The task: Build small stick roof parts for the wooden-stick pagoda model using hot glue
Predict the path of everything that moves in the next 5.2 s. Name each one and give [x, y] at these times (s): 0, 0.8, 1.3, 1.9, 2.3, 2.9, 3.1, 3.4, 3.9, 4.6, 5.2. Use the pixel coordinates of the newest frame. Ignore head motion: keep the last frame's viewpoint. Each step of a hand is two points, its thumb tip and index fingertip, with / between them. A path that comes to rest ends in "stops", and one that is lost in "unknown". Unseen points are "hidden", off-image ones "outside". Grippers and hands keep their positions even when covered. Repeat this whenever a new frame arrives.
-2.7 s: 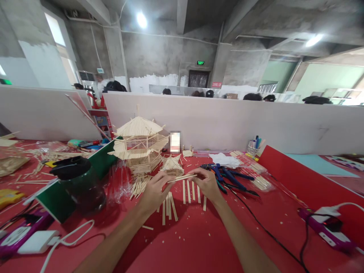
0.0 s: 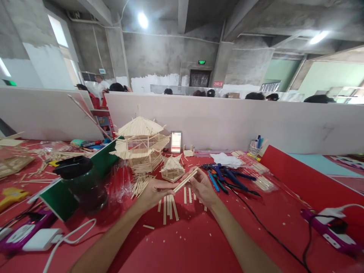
pair of flat wooden sticks: [185, 180] [185, 177] [184, 178] [181, 200] stops
flat wooden stick: [175, 207] [175, 207] [175, 207] [175, 207] [175, 207] [175, 207] [175, 207] [175, 207] [177, 210] [180, 211] [179, 190]
flat wooden stick: [185, 193] [185, 193] [185, 193] [185, 193] [185, 193] [185, 193] [185, 193] [185, 193] [185, 193] [190, 192] [187, 185]
left hand: [176, 192]/[179, 187] [182, 187]/[182, 191] [183, 189]/[180, 196] [170, 180]/[170, 185] [165, 180]/[167, 185] [164, 181]/[168, 183] [163, 183]/[169, 183] [164, 189]/[174, 186] [171, 194]/[174, 196] [175, 198]/[176, 203] [173, 181]/[173, 182]
right hand: [190, 178]/[190, 174] [185, 172]/[187, 174] [185, 173]/[189, 169] [182, 188]/[175, 182] [191, 174]/[189, 176] [186, 189]/[183, 183] [187, 191]/[182, 185] [187, 192]/[181, 185] [185, 191]/[181, 185] [188, 185]/[183, 182] [182, 173]/[181, 173]

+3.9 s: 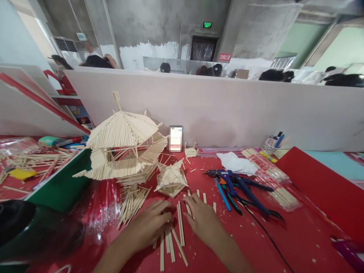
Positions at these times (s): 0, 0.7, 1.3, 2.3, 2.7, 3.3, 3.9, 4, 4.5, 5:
flat wooden stick: [179, 244] [183, 248] [181, 225] [179, 230] [177, 230] [176, 229] [177, 232] [179, 231] [171, 216] [172, 212]
flat wooden stick: [189, 212] [195, 218] [194, 226] [182, 235] [179, 234] [178, 234] [179, 237] [180, 235] [173, 220] [173, 216]
left hand: [171, 223]/[174, 225] [177, 236]/[177, 239] [173, 217]/[173, 212] [178, 216]/[179, 207] [178, 214]/[179, 202] [176, 214]/[178, 202] [179, 219]/[180, 207] [177, 217]/[178, 205] [163, 202]/[164, 191] [162, 200]/[162, 190]
right hand: [188, 212]/[182, 202] [192, 209]/[186, 202] [187, 210]/[184, 200] [178, 228]/[183, 231] [179, 224]/[180, 231] [174, 230]/[177, 231] [177, 225]/[180, 230] [178, 221]/[181, 227] [174, 247]/[181, 244] [174, 233]/[183, 241]

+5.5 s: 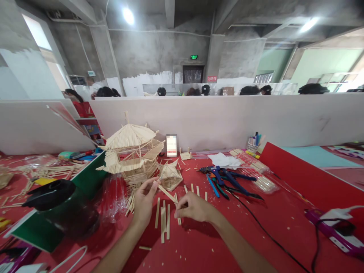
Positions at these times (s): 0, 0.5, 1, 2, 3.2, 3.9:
flat wooden stick: [167, 193] [167, 203] [168, 207] [170, 198] [169, 195] [166, 194]
flat wooden stick: [181, 207] [186, 197] [183, 201] [180, 206] [189, 221] [189, 221]
left hand: [157, 182]/[157, 178] [164, 187]/[165, 184] [169, 191]/[169, 189] [164, 187]/[163, 187] [170, 195]/[173, 197] [138, 181]/[141, 183]
right hand: [172, 216]/[177, 219] [179, 191]/[177, 184] [178, 189]/[177, 188] [171, 197]/[171, 199] [173, 193]/[172, 196] [174, 191]/[173, 195]

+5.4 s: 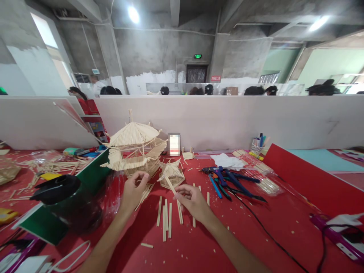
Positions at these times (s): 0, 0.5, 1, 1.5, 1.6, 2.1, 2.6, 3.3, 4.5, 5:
left hand: [149, 175]/[149, 179] [151, 181]/[150, 184] [166, 185]/[165, 189] [170, 192]/[168, 196] [170, 193]/[169, 197] [158, 184]/[156, 184] [166, 185]/[166, 190] [161, 184]/[160, 188] [173, 194]/[177, 192] [175, 195]/[173, 200]
right hand: [175, 193]/[173, 193] [176, 192]/[175, 190] [169, 199]/[170, 198] [169, 200]/[171, 199] [171, 197]/[172, 196] [174, 191]/[175, 192] [169, 199]/[171, 200] [169, 200]/[171, 203] [175, 193]/[177, 194] [174, 194]/[177, 194]

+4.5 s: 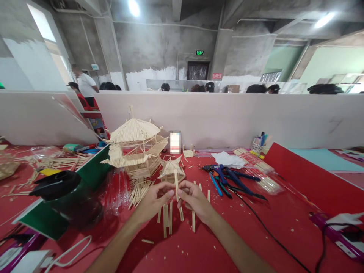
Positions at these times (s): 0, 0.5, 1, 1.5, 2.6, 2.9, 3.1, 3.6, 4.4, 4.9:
flat wooden stick: [177, 186] [174, 186] [173, 184] [171, 185] [177, 183] [170, 188] [165, 185] [167, 189] [166, 191] [168, 194]
left hand: [174, 191]/[178, 189] [176, 193]/[174, 197] [175, 192]/[174, 192] [174, 192]/[173, 197] [140, 176]/[144, 172] [168, 192]/[171, 180] [168, 186]/[170, 186] [171, 187]/[171, 191] [170, 186]/[171, 182] [174, 189]/[172, 174]
right hand: [176, 190]/[178, 191] [175, 191]/[178, 191] [174, 193]/[177, 190] [171, 196]/[174, 193] [176, 190]/[177, 191] [170, 199]/[172, 199] [171, 196]/[171, 195] [182, 191]/[178, 187] [184, 201]/[182, 191] [184, 204]/[180, 195]

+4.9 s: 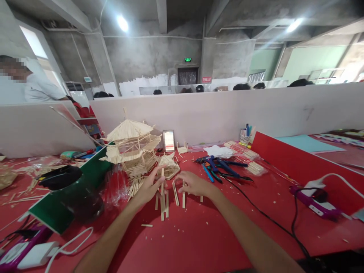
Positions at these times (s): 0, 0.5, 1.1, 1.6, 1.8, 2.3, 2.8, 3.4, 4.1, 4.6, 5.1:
blue hot glue gun: [208, 161] [208, 161] [208, 161] [208, 161] [208, 161] [207, 160] [202, 148] [184, 165] [182, 167] stops
left hand: [167, 176]/[166, 166] [165, 176]/[165, 166] [165, 176]/[165, 166] [162, 172]/[162, 164] [162, 173]/[162, 163] [162, 174]/[161, 162] [162, 173]/[159, 161] [164, 176]/[163, 164] stops
right hand: [178, 192]/[174, 184] [177, 206]/[175, 203] [177, 205]/[177, 207] [190, 168]/[189, 169] [208, 162]/[208, 160] [212, 163]/[214, 158] [200, 156]/[203, 157] [183, 168]/[187, 176] [181, 171]/[187, 177] [181, 171]/[187, 178] [181, 172]/[184, 176]

